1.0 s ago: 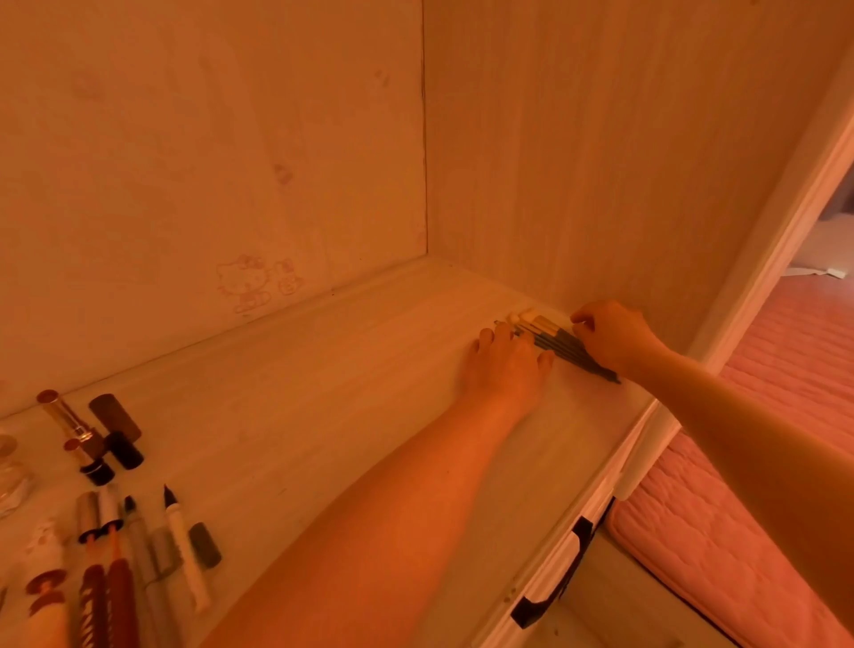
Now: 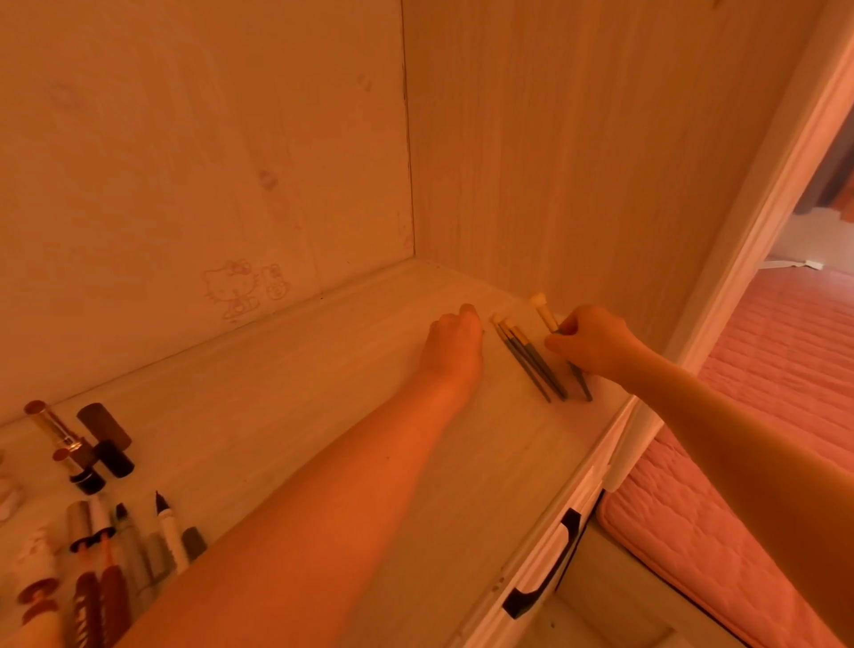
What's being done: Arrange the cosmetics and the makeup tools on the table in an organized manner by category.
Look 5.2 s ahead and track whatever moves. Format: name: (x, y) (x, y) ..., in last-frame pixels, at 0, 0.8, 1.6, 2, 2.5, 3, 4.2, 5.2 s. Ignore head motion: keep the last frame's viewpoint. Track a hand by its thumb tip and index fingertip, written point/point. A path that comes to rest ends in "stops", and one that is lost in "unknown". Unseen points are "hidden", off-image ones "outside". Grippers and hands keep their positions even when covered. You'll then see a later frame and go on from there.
bunch of thick gray-handled makeup brushes: (559, 345) (551, 340) (550, 317) (528, 340) (499, 336) (378, 363) outside outside
thin gray-handled makeup brush: hidden (436, 376) (429, 365) (425, 360) (370, 388) (195, 471) outside outside
thin gray-handled makeup brush: (522, 361) (511, 388) (460, 341) (446, 354) (389, 363) (222, 437) outside hidden
left hand: (461, 337)/(467, 326) (499, 347)/(482, 331) (449, 351)/(435, 340) (456, 344)/(443, 353) (388, 363)/(405, 367) (252, 409)/(274, 404) outside outside
right hand: (548, 338)/(558, 346) (533, 344)/(548, 347) (525, 328)/(539, 332) (518, 355)/(538, 354) (497, 345)/(503, 344) (361, 366)/(366, 385) outside outside

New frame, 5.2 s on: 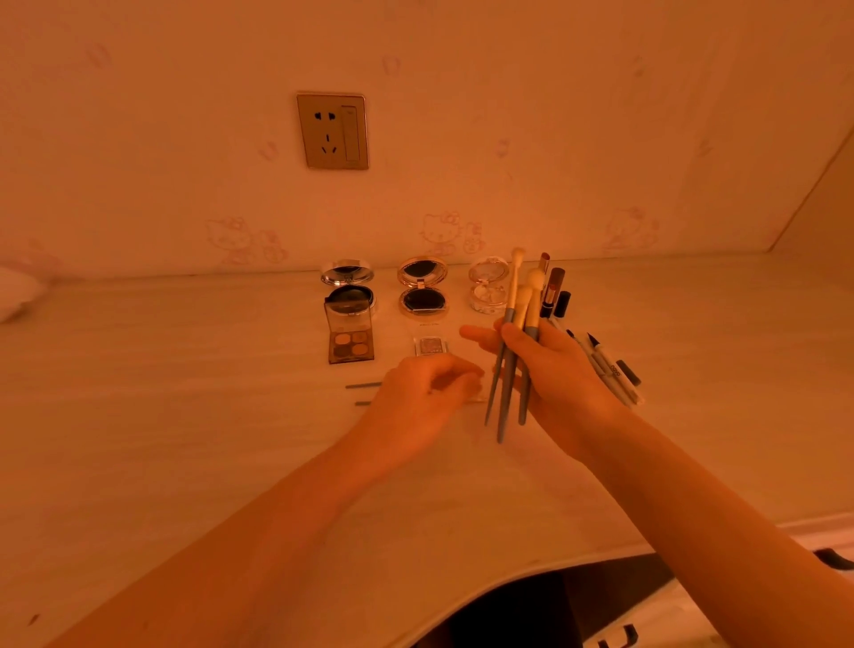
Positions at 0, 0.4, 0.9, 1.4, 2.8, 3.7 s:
bunch of thick gray-handled makeup brushes: (515, 341) (498, 347) (452, 394) (446, 415) (440, 432) (433, 421)
left hand: (477, 372)/(489, 367) (496, 387)/(517, 393) (424, 428)/(441, 440) (409, 421)/(426, 400) (417, 448)/(441, 392) (411, 435)/(430, 383)
right hand: (505, 320)/(487, 314) (486, 317)/(476, 306) (496, 349)/(490, 321) (476, 402)/(470, 394) (482, 445)/(470, 415) (470, 434)/(451, 394)

